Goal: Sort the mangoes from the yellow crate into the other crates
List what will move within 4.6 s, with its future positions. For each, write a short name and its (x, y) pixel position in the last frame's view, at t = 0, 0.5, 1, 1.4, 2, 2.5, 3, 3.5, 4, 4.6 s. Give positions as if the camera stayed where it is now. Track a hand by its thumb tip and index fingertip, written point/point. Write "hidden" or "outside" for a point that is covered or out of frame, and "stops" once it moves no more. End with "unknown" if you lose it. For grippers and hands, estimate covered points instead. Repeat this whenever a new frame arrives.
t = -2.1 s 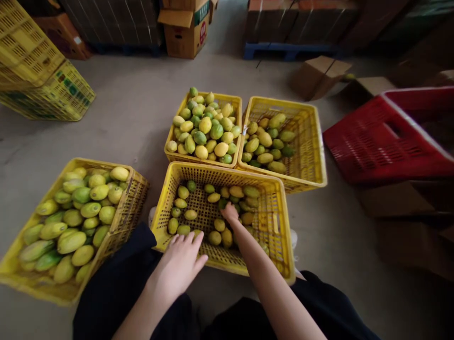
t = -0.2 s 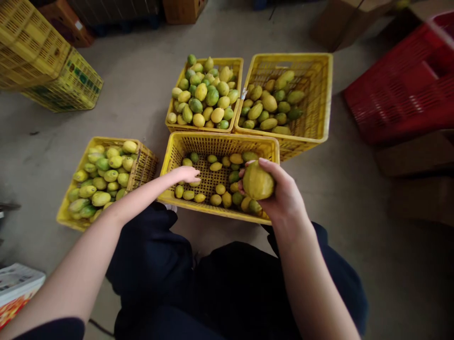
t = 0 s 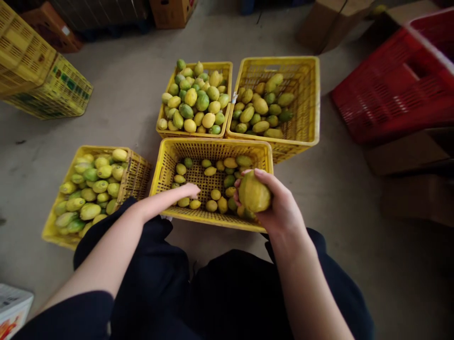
large green-yellow mango: (254, 192) (268, 189) (226, 192) (221, 196) (227, 189) (223, 195) (210, 200) (215, 195) (210, 196) (213, 194)
smooth yellow mango: (195, 204) (196, 200) (203, 172) (202, 180) (207, 177) (207, 179) (198, 183) (195, 183) (193, 178) (183, 175)
left hand: (206, 195)/(201, 195) (213, 198)/(207, 195) (198, 188)/(193, 171) (207, 198)/(203, 181) (199, 187)/(201, 168) (197, 187)/(204, 168) (201, 181)/(199, 178) (191, 173)/(196, 177) (182, 169)/(194, 170) (171, 166)/(183, 169)
right hand: (255, 169)/(246, 174) (268, 167)/(259, 171) (223, 175)/(227, 180) (227, 172)/(219, 178) (236, 169)/(232, 171) (222, 179)/(221, 180) (204, 186)/(205, 187) (213, 177)/(211, 179) (207, 179)/(206, 184) (215, 177)/(210, 179)

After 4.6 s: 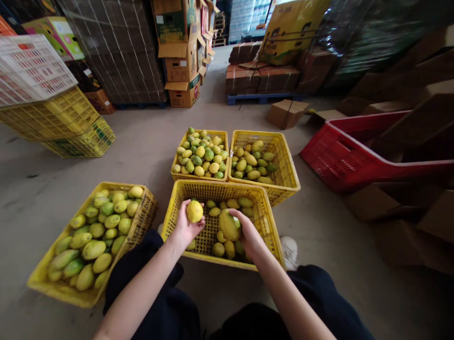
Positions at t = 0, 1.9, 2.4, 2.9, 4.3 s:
large green-yellow mango: (229, 225) (218, 219) (218, 218) (218, 217) (235, 216)
left hand: (191, 201)/(201, 204) (202, 202)/(205, 205) (199, 202)/(203, 204) unknown
right hand: (230, 210)/(225, 212) (212, 216)/(213, 213) (214, 214)/(211, 212) (213, 215)/(212, 213) (239, 208)/(228, 212)

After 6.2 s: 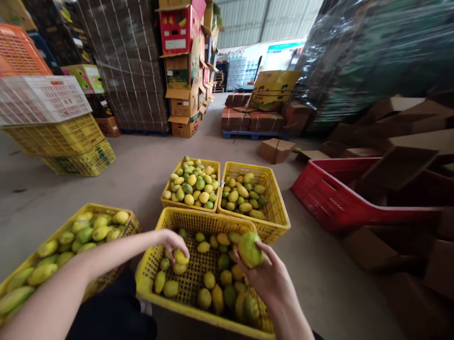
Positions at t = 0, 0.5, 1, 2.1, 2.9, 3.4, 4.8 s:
large green-yellow mango: (250, 249) (260, 254) (269, 258) hidden hidden hidden hidden
small ridged yellow mango with green stripes: (174, 239) (174, 239) (174, 239) (174, 239) (175, 238) (187, 234) hidden
left hand: (189, 254)/(188, 252) (205, 162)/(204, 166) (197, 200)/(199, 198) (184, 301)/(177, 294) (177, 245)/(177, 234) (190, 244)/(188, 231) unknown

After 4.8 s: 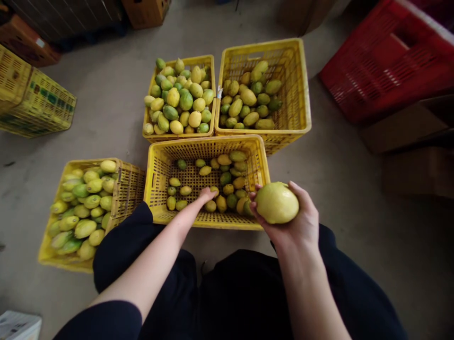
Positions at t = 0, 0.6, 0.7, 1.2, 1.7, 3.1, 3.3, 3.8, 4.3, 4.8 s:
small ridged yellow mango with green stripes: hidden (179, 198) (174, 213) (177, 238) (182, 260) (157, 243) (160, 231) (164, 196) (172, 202) (170, 218)
large pale yellow mango: (277, 203) (240, 205) (232, 217) (228, 241) (235, 248) (206, 272) (203, 260) (224, 224) (232, 216) (228, 218)
right hand: (289, 181)/(275, 183) (253, 188)/(243, 184) (240, 196)/(230, 192) (234, 219)/(222, 217) (241, 223)/(227, 222) (198, 241)/(189, 246) (198, 231)/(188, 236) (228, 202)/(224, 201) (237, 194)/(231, 195) (231, 197)/(229, 194)

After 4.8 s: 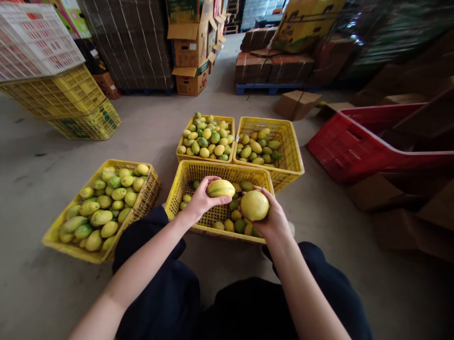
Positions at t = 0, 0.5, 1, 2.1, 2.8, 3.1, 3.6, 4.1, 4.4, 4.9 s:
small ridged yellow mango with green stripes: (221, 189) (222, 189) (222, 186) (211, 179) (230, 188) (225, 184) (214, 185) (217, 191) (215, 191) (213, 189)
large pale yellow mango: (255, 205) (247, 206) (252, 203) (247, 197) (258, 201) (260, 200) (250, 203) (246, 204) (245, 204) (237, 198)
left hand: (231, 199)/(220, 182) (233, 199)/(223, 180) (234, 194)/(222, 177) (203, 174)/(214, 170) (222, 188)/(230, 174) (218, 178)/(225, 176) (210, 172)/(220, 178) (214, 179)/(219, 186) (213, 178)/(218, 185) (210, 178)/(213, 182)
right hand: (259, 188)/(257, 188) (250, 187)/(250, 190) (260, 189)/(253, 185) (258, 188)/(245, 181) (272, 191)/(258, 182) (276, 193)/(263, 182) (264, 192)/(255, 186) (257, 192)/(252, 188) (255, 192)/(250, 187) (248, 190)/(242, 185)

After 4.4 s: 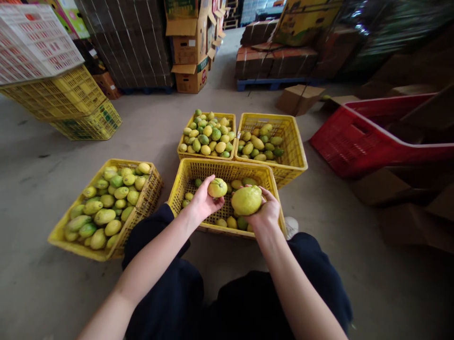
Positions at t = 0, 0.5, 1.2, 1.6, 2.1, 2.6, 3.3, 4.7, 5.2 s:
small ridged yellow mango with green stripes: (217, 188) (215, 186) (220, 189) (227, 185) (234, 180) (218, 193) (218, 205) (216, 187) (223, 192)
large pale yellow mango: (247, 200) (239, 195) (247, 192) (251, 192) (257, 190) (245, 200) (242, 189) (222, 219) (245, 203)
left hand: (215, 175)/(219, 181) (211, 175)/(215, 179) (215, 178)/(224, 183) (222, 175)/(225, 177) (237, 176)/(233, 166) (217, 172)/(223, 179) (222, 184)/(223, 192) (214, 173)/(219, 176) (223, 178)/(223, 183)
right hand: (257, 188)/(252, 183) (250, 186)/(244, 182) (254, 185)/(240, 183) (258, 183)/(250, 183) (265, 183)/(263, 181) (251, 186)/(239, 183) (243, 184)/(244, 180) (214, 216)/(214, 208) (242, 195)/(244, 194)

